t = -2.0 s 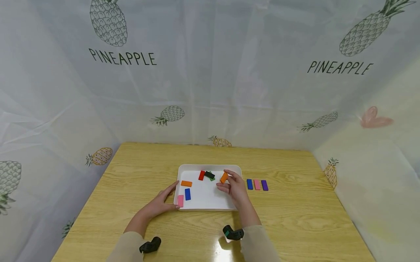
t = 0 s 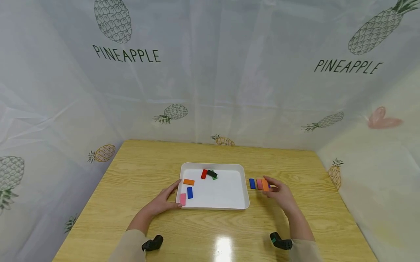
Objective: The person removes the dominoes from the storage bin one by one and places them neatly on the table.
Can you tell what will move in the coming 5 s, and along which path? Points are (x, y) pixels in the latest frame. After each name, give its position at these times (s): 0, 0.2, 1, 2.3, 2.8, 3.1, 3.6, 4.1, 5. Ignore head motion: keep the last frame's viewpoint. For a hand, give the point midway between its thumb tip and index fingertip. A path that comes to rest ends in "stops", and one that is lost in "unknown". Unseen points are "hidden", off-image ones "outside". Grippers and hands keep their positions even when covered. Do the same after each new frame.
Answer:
orange domino: (265, 186) (270, 185) (277, 185) stops
right hand: (266, 186) (271, 186) (278, 187) (278, 187) (277, 187) (278, 186) (282, 185) (272, 183) (231, 180)

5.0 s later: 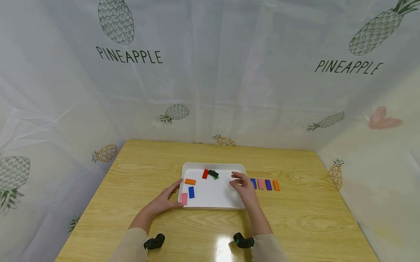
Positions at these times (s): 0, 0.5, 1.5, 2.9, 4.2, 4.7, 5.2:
black domino: (213, 173) (213, 173) (213, 173) (217, 170) (220, 173) (223, 174) (225, 174)
right hand: (232, 180) (222, 178) (219, 179) (221, 174) (226, 173) (227, 173) (230, 172)

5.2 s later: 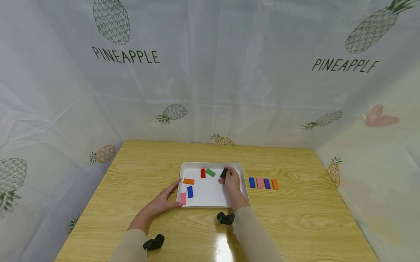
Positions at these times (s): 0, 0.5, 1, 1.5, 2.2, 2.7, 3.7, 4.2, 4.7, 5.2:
black domino: (224, 173) (223, 176) (225, 178) (234, 182) (256, 183) (273, 183) (284, 185) stops
right hand: (228, 172) (225, 176) (224, 182) (233, 184) (255, 184) (272, 186) (284, 187) stops

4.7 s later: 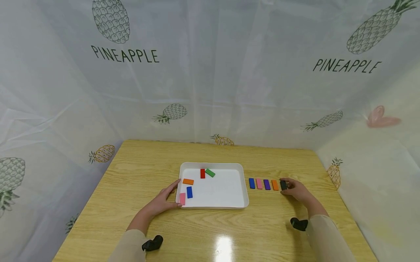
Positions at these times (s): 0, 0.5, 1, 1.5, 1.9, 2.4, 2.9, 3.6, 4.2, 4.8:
right hand: (283, 188) (284, 188) (284, 188) (284, 187) (286, 187) (281, 186) (260, 184) (229, 184) (215, 179) (211, 175)

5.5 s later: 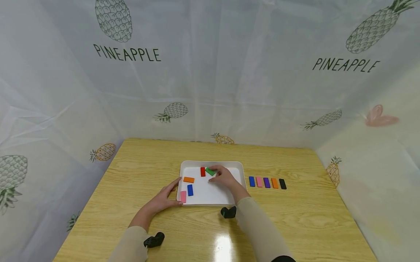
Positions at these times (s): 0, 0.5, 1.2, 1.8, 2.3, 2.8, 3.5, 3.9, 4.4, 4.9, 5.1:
green domino: (211, 172) (209, 173) (209, 173) (210, 175) (210, 176) (213, 176) (225, 177) (236, 179) (248, 185) (253, 189) (254, 191)
right hand: (209, 177) (209, 177) (209, 176) (209, 179) (209, 180) (212, 178) (225, 179) (237, 182) (249, 187) (255, 192) (254, 193)

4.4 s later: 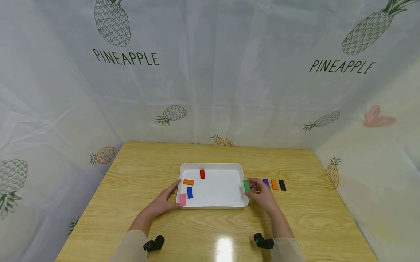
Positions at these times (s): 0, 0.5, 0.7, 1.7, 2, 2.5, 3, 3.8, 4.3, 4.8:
green domino: (247, 186) (253, 191) (253, 192) stops
right hand: (248, 189) (254, 193) (254, 195) (256, 198) (256, 198) (255, 198) (255, 197) (234, 192) (212, 194) (198, 196)

